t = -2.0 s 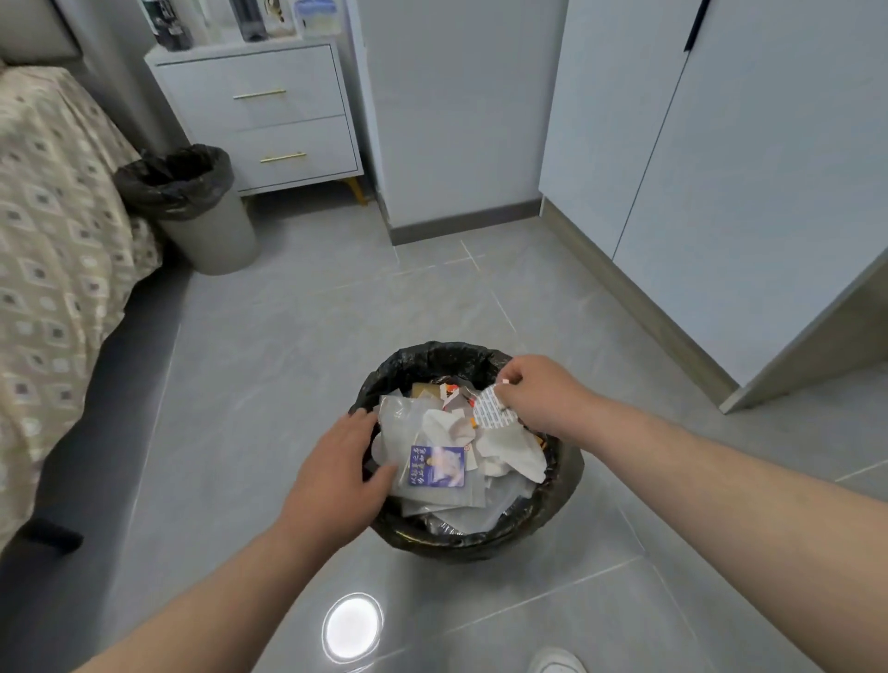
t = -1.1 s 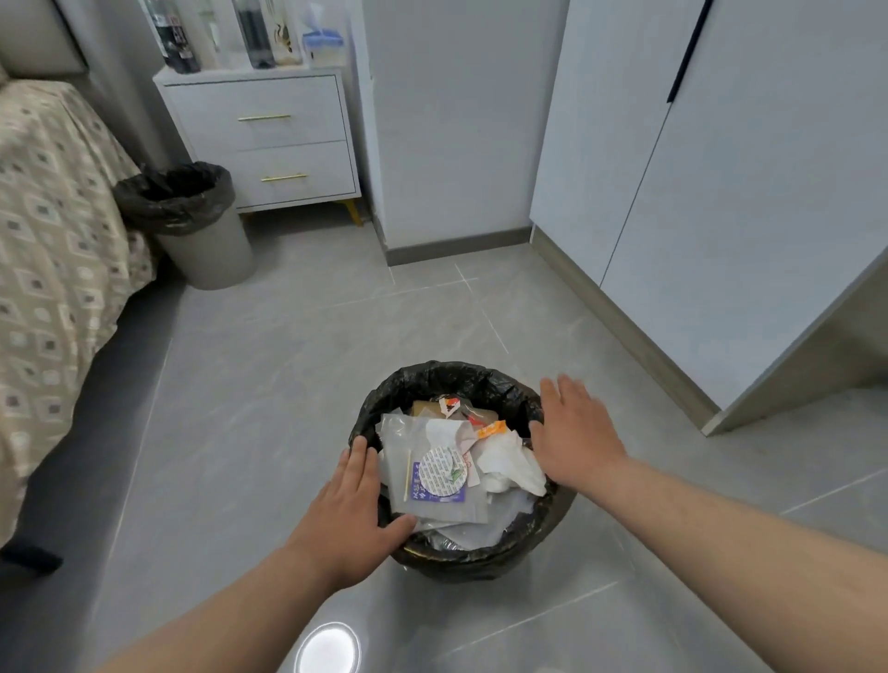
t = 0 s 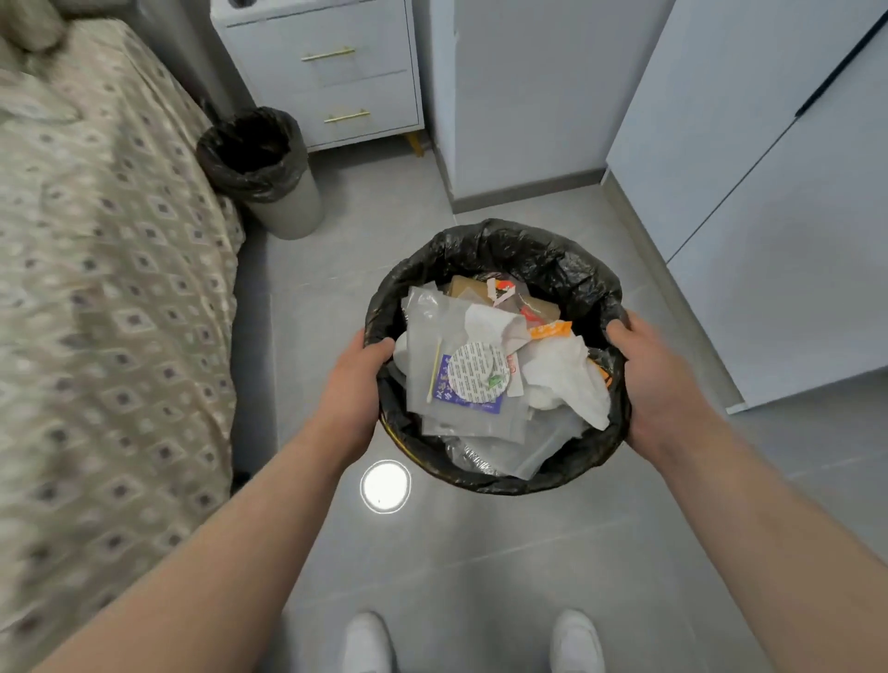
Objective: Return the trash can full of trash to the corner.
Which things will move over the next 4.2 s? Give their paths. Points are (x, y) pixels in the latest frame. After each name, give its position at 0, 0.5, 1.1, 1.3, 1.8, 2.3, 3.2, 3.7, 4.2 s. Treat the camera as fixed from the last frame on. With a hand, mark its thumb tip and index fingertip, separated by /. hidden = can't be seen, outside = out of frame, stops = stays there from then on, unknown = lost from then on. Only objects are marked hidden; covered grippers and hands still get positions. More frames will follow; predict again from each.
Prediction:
black-lined trash can with paper waste: (497, 357) hidden hidden hidden hidden outside outside outside outside

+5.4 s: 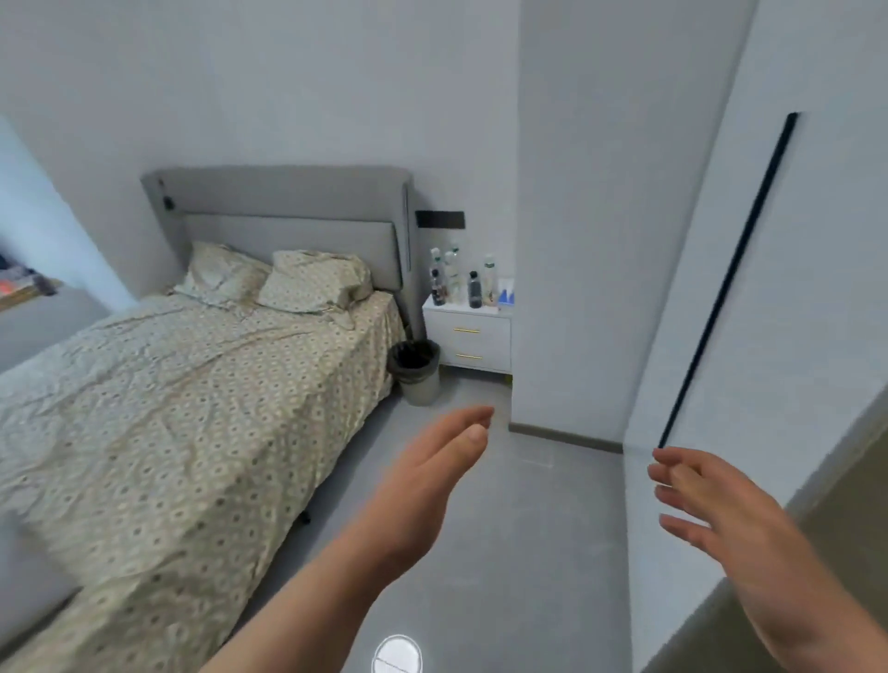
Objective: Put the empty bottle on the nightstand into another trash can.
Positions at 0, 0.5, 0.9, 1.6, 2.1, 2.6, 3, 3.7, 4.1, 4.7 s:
small dark bottle with black cap: (438, 289) (438, 289) (438, 289) (438, 289) (438, 289) (438, 289) (441, 283) (394, 289) (406, 332) (408, 359)
clear bottle with white cap and green band: (454, 282) (454, 282) (454, 282) (454, 282) (454, 282) (454, 282) (457, 278) (425, 275) (419, 321) (424, 344)
left hand: (481, 438)/(499, 408) (258, 346)/(296, 339) (339, 257)/(357, 270) (359, 187)/(370, 201) (384, 174)/(395, 187) (421, 217)/(422, 222) (443, 266)/(440, 265) (399, 277)/(394, 272) (405, 323)/(403, 325) (409, 357)/(408, 359)
right hand: (664, 452)/(638, 457) (418, 344)/(419, 344) (435, 248)/(431, 253) (427, 204)/(427, 204) (443, 199)/(443, 200) (453, 224)/(460, 226) (449, 258)/(454, 254) (423, 258)/(426, 252) (415, 308)/(417, 305) (420, 335)/(423, 332)

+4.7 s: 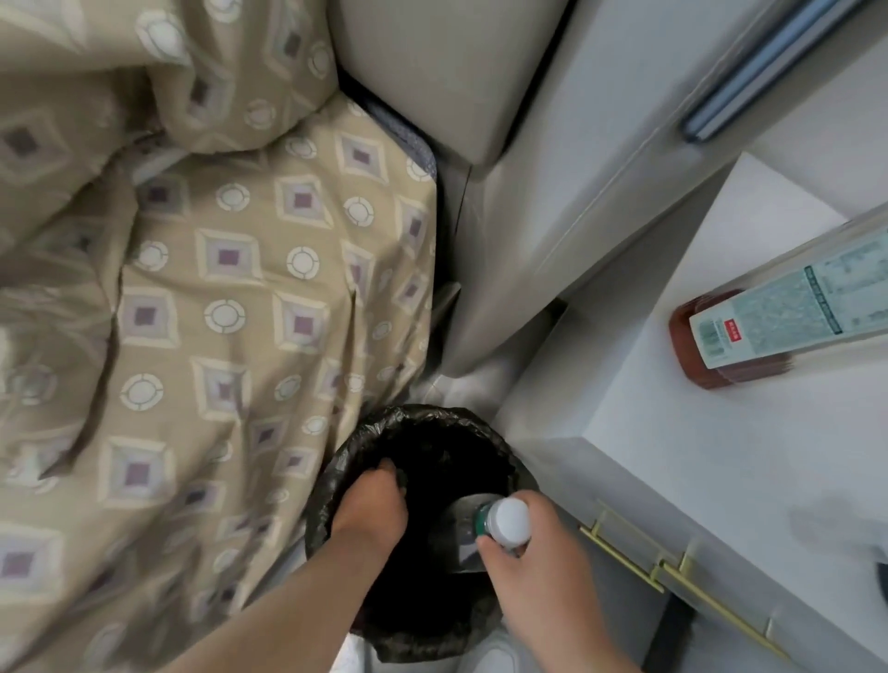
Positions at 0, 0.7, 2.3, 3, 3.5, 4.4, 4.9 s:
clear bottle with white cap and green band: (479, 529) (451, 475) stops
clear bottle with reddish tea residue: (791, 308) (791, 308) (307, 437) (359, 476) (380, 511) (365, 515) (373, 514)
small dark bottle with black cap: outside outside outside (625, 516) (540, 551) (468, 528) (464, 524)
left hand: (399, 490)/(393, 472) (361, 539)/(350, 477) unknown
right hand: (478, 538)/(497, 507) (451, 472)/(472, 441) outside (791, 667)/(829, 543) (560, 592)/(587, 561) (473, 533)/(486, 529) (471, 513)/(469, 513)

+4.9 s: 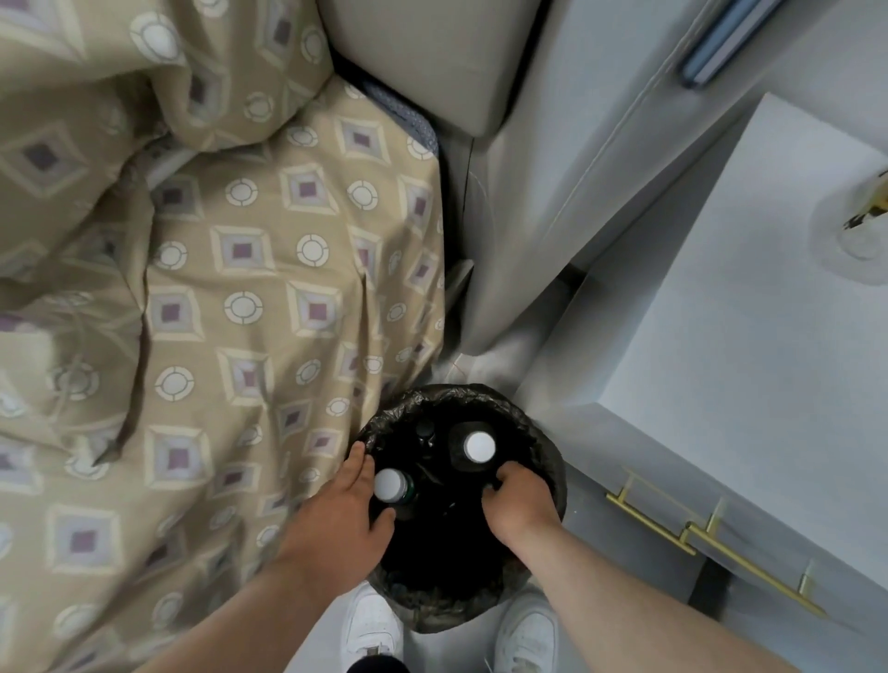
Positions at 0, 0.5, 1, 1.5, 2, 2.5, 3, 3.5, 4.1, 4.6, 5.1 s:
grey trash can with loose black liner: (455, 506) (455, 506) (455, 506) (455, 506) (455, 506) (455, 506) (455, 506) (455, 506) (451, 518) (440, 574) hidden
tall clear bottle with white cap and green band: (857, 229) (857, 229) outside outside (467, 607) (434, 535) (399, 584) stops
large clear bottle with bird label: outside outside outside outside (822, 488) (621, 549) (521, 511) (461, 493) (489, 485) stops
left hand: (392, 497)/(369, 440) outside/(835, 247) outside unknown
right hand: (492, 481)/(491, 481) outside unknown

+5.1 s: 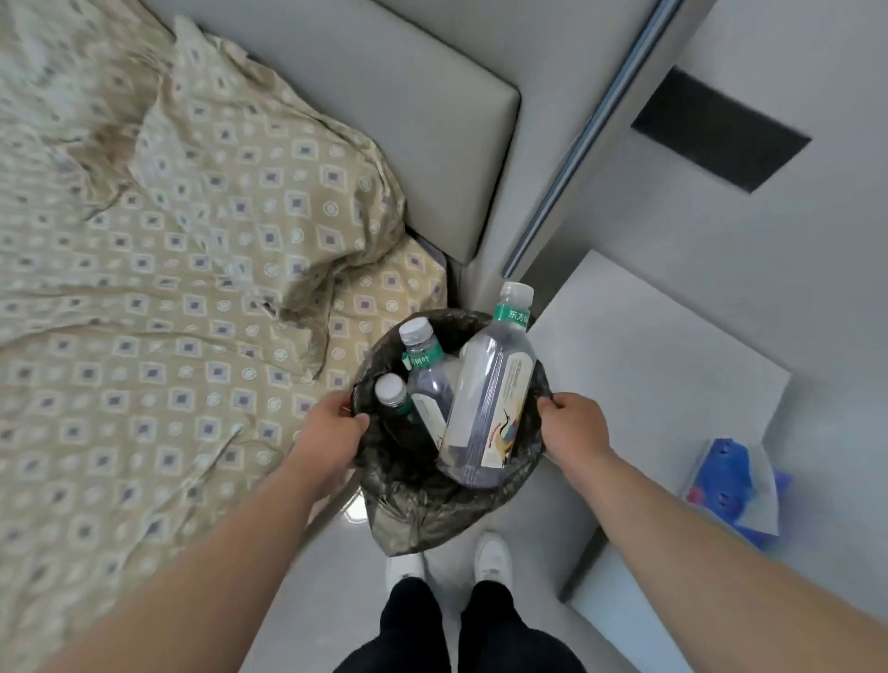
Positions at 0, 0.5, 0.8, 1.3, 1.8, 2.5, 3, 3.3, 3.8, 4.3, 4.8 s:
grey trash can with loose black liner: (447, 427) (601, 387) (732, 341) (815, 594) hidden hidden hidden hidden hidden hidden hidden
left hand: (364, 415)/(374, 406) (441, 280)/(458, 276) (556, 188)/(564, 199) (766, 282)/(778, 299) unknown
right hand: (541, 398)/(538, 427) (830, 331)/(781, 377) outside outside unknown

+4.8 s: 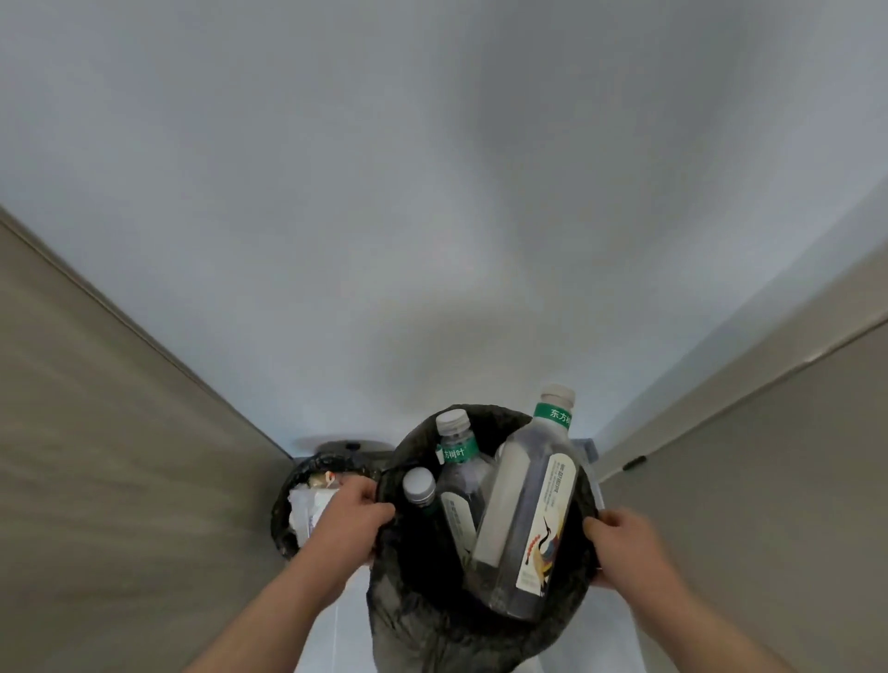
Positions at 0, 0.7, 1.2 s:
grey trash can with loose black liner: (481, 541) (454, 504) (444, 495)
left hand: (394, 512)/(394, 502) (403, 502)/(403, 499) (399, 493)/(399, 491)
right hand: (588, 525)/(574, 534) (504, 491)/(502, 499) (492, 485)/(488, 490)

